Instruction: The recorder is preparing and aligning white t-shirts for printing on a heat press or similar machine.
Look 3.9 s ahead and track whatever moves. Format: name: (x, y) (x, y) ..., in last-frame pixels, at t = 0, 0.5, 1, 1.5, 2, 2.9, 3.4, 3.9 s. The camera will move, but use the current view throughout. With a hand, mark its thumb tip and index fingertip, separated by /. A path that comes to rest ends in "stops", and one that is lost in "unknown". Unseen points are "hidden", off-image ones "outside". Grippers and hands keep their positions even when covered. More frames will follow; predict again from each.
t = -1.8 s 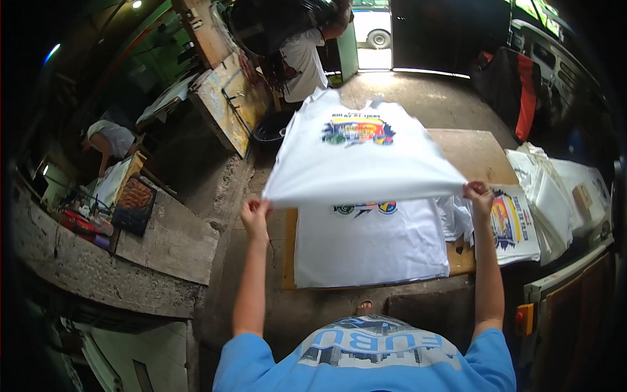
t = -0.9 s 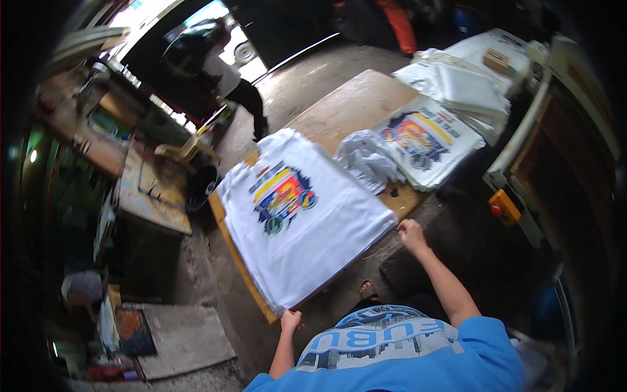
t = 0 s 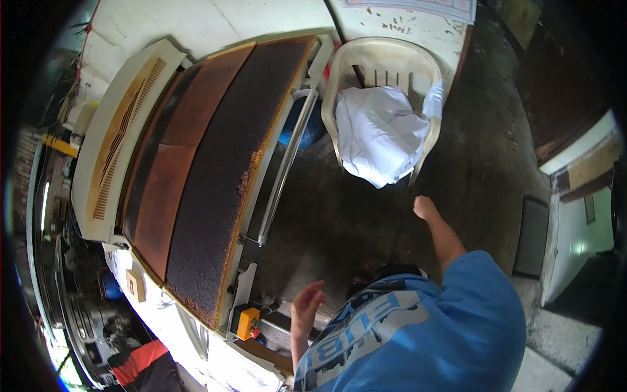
plain white shirt panel: (380, 134) (380, 134) (380, 134) (377, 145) (381, 135) (367, 117) (361, 95) (373, 134)
left hand: (321, 295)/(321, 285) outside (397, 20)/(410, 30) (365, 81)/(373, 87) (382, 118)/(373, 120) (378, 65)/(377, 72) (334, 56)/(335, 52) (348, 77)/(348, 83)
right hand: (417, 207)/(417, 204) (412, 239)/(413, 239) (408, 146)/(409, 147) (415, 141)/(417, 141) (375, 130)/(375, 135) (377, 77)/(375, 76) (376, 37)/(379, 38) (362, 78)/(370, 84)

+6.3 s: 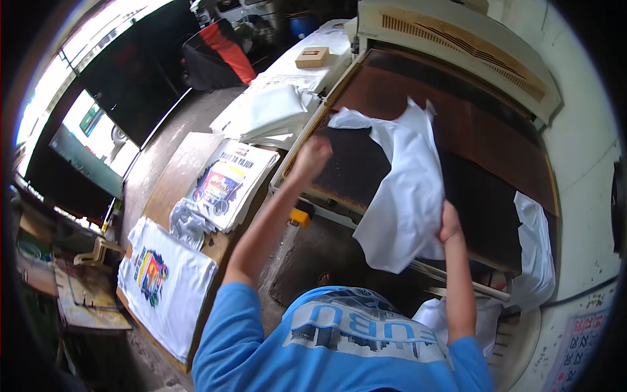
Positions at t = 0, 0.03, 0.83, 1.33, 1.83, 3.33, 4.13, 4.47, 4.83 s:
plain white shirt panel: (409, 186) (409, 187) (377, 158) (402, 99) (398, 92) (411, 101) (409, 97) (402, 118) (401, 124)
left hand: (328, 141)/(328, 139) (337, 162)/(340, 159) (258, 111)/(280, 105) (255, 38)/(254, 33) (263, 6)/(271, 11) (345, 74)/(345, 79) (336, 81)/(338, 85) (327, 122)/(324, 119) (320, 126)/(323, 118)
right hand: (442, 187)/(424, 191) (439, 193)/(421, 195) (536, 144)/(519, 139) (582, 122)/(572, 114) (555, 83)/(548, 83) (478, 109)/(474, 111) (478, 123)/(476, 126) (464, 162)/(466, 169) (469, 175)/(472, 180)

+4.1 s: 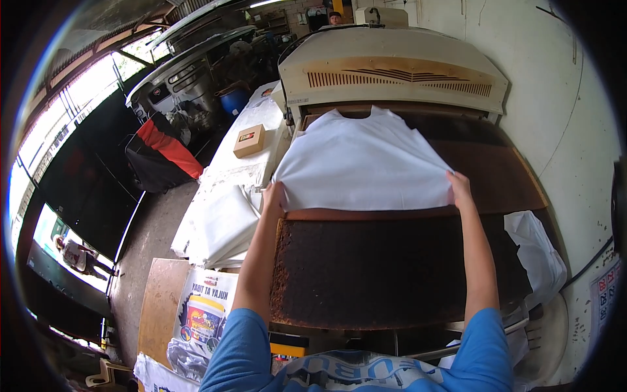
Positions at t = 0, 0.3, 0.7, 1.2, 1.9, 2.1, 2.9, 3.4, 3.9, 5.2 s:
plain white shirt panel: (362, 167) (362, 194) (365, 205) (373, 207) stops
plain white shirt panel: (536, 255) (536, 255) (536, 255) (536, 255) (536, 255) (536, 255) (545, 264) (574, 245) (556, 226) (515, 150)
left hand: (281, 182)/(284, 185) (286, 232)/(282, 228) (281, 247)/(281, 236) (291, 277)/(294, 272) (431, 329)/(435, 327) (500, 323)/(500, 319) (539, 283)/(537, 286) (573, 166)/(564, 164) (538, 174)/(511, 119) (459, 136)/(444, 118)
right hand: (447, 171)/(444, 174) (443, 219)/(448, 224) (452, 232)/(457, 234) (479, 292)/(480, 289) (531, 314)/(530, 313) (541, 305)/(543, 303) (569, 290)/(567, 288) unknown

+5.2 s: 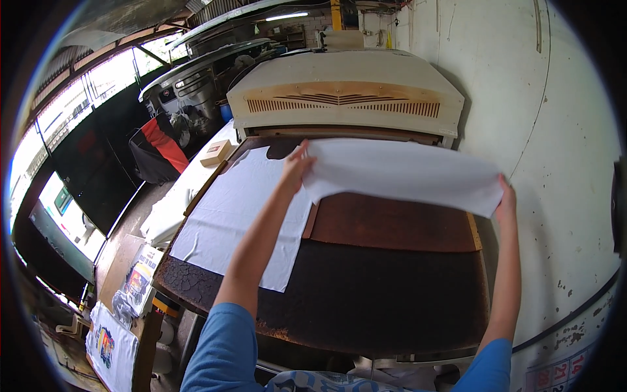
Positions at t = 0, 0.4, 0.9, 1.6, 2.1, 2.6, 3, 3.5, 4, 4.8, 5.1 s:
plain white shirt panel: (402, 174) (391, 221) (390, 233) (299, 227) stops
printed transfer paper sheet: (140, 277) (140, 277) (140, 277) (140, 277) (140, 277) (140, 277) (140, 277) (146, 278) (109, 236) (226, 231) (248, 212)
left hand: (314, 159)/(307, 141) (325, 233)/(320, 220) (310, 271)/(312, 265) (261, 312)/(262, 303) (162, 371)/(162, 366) (139, 333)/(138, 328) (141, 305)/(140, 300) (155, 307)/(156, 307) (100, 254)/(102, 250) (199, 245)/(201, 242) (215, 222)/(216, 210)
right hand: (501, 173)/(492, 173) (470, 247)/(469, 246) (474, 284)/(477, 290) (454, 279)/(455, 274) (220, 303)/(218, 299) (86, 343)/(75, 339) (76, 290)/(70, 287) (92, 280)/(96, 272) (135, 279)/(140, 291) (248, 265)/(254, 262) (274, 235)/(281, 232)

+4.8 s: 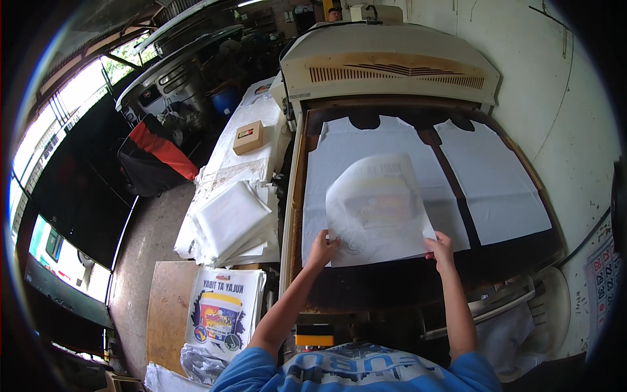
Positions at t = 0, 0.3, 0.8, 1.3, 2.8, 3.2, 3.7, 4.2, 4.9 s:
printed transfer paper sheet: (377, 211) (383, 186) (381, 170) (378, 168) (372, 167) stops
printed transfer paper sheet: (223, 309) (223, 309) (223, 309) (223, 309) (235, 309) (225, 309) (287, 282) (509, 285) (526, 134)
left hand: (339, 239)/(333, 236) (347, 205)/(339, 192) (345, 200)/(344, 192) (344, 197)/(342, 189) (258, 351)/(259, 353) (237, 347)/(232, 349) (334, 360)/(327, 347) (487, 303)/(481, 292) (519, 147)/(512, 135)
right hand: (427, 238)/(427, 234) (428, 203)/(429, 199) (423, 184)/(426, 176) (424, 185)/(428, 176) (439, 247)/(437, 238) (371, 298)/(366, 292) (380, 359)/(349, 363) (574, 295)/(561, 277) (584, 168)/(582, 160)

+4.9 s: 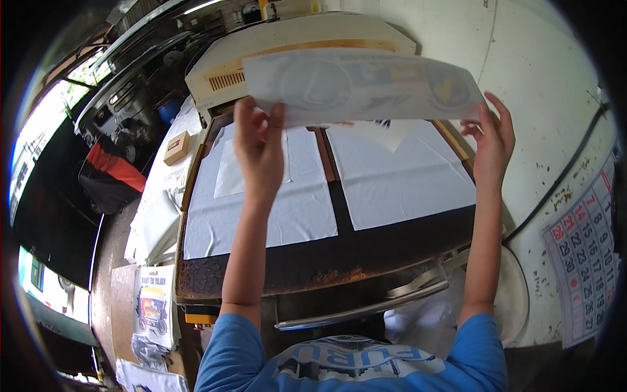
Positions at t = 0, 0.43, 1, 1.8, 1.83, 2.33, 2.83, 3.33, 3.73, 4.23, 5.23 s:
printed transfer paper sheet: (362, 90) (395, 146) (393, 143) (390, 143) (389, 143) (386, 136) (386, 136) (386, 136) (386, 136) (386, 136) hidden
heat press sliding tray with metal handle: (333, 201) (333, 201) (333, 201) (333, 201) (333, 201) (333, 201) (333, 201) (328, 202) (324, 186) (320, 158) (307, 123)
left hand: (284, 112)/(275, 102) (361, 165)/(351, 158) (367, 171)/(365, 167) (368, 177)/(365, 173) (369, 177)/(366, 173) (375, 177)/(371, 168) (323, 306)/(324, 299) (320, 311)/(317, 305) (315, 293)/(313, 286) (297, 225)/(296, 218) (239, 256)/(240, 259)
right hand: (479, 111)/(477, 101) (442, 163)/(442, 164) (433, 158)/(432, 158) (435, 163)/(432, 162) (435, 164)/(432, 162) (438, 165)/(435, 157) (405, 289)/(401, 289) (396, 288)/(398, 289) (392, 269)/(395, 275) (369, 211)/(371, 214) (305, 154)/(300, 142)

